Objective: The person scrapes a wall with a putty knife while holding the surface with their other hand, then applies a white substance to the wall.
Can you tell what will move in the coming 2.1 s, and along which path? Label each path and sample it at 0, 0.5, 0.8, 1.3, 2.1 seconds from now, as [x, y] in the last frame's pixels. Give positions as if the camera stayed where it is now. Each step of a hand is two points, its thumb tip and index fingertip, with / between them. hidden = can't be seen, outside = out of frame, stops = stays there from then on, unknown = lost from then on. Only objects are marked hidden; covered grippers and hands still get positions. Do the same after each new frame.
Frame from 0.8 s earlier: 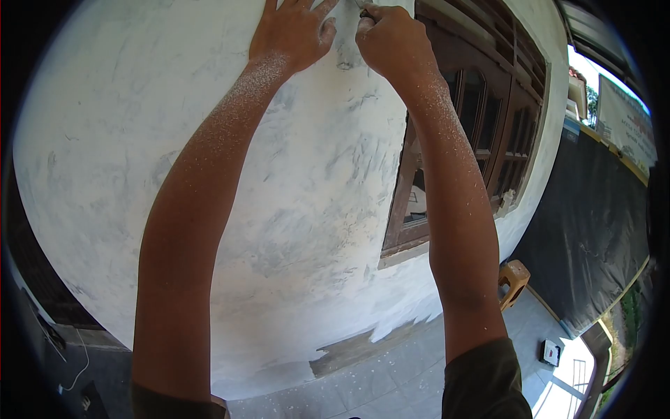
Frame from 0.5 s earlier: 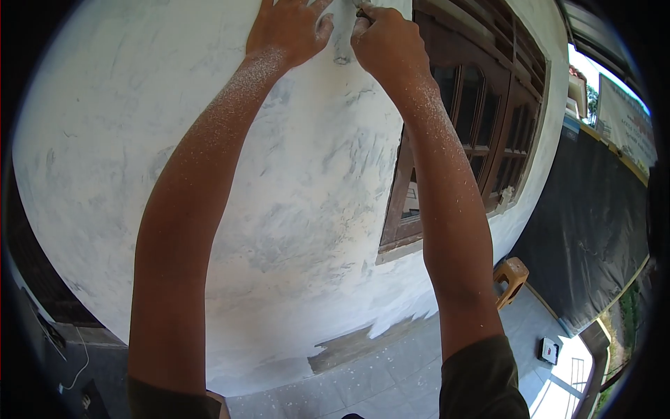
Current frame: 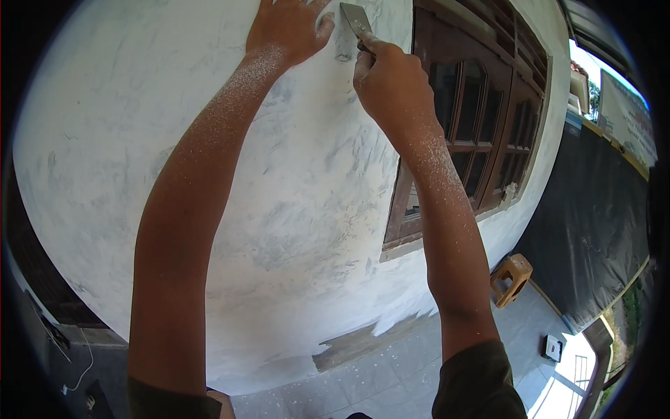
metal putty knife: [360, 28] [352, 25] [355, 32] outside [363, 28]
right hand: [365, 58]/[364, 45] [359, 55]/[358, 41] [362, 58]/[359, 41] [366, 17]/[362, 7] [372, 56]/[368, 38]

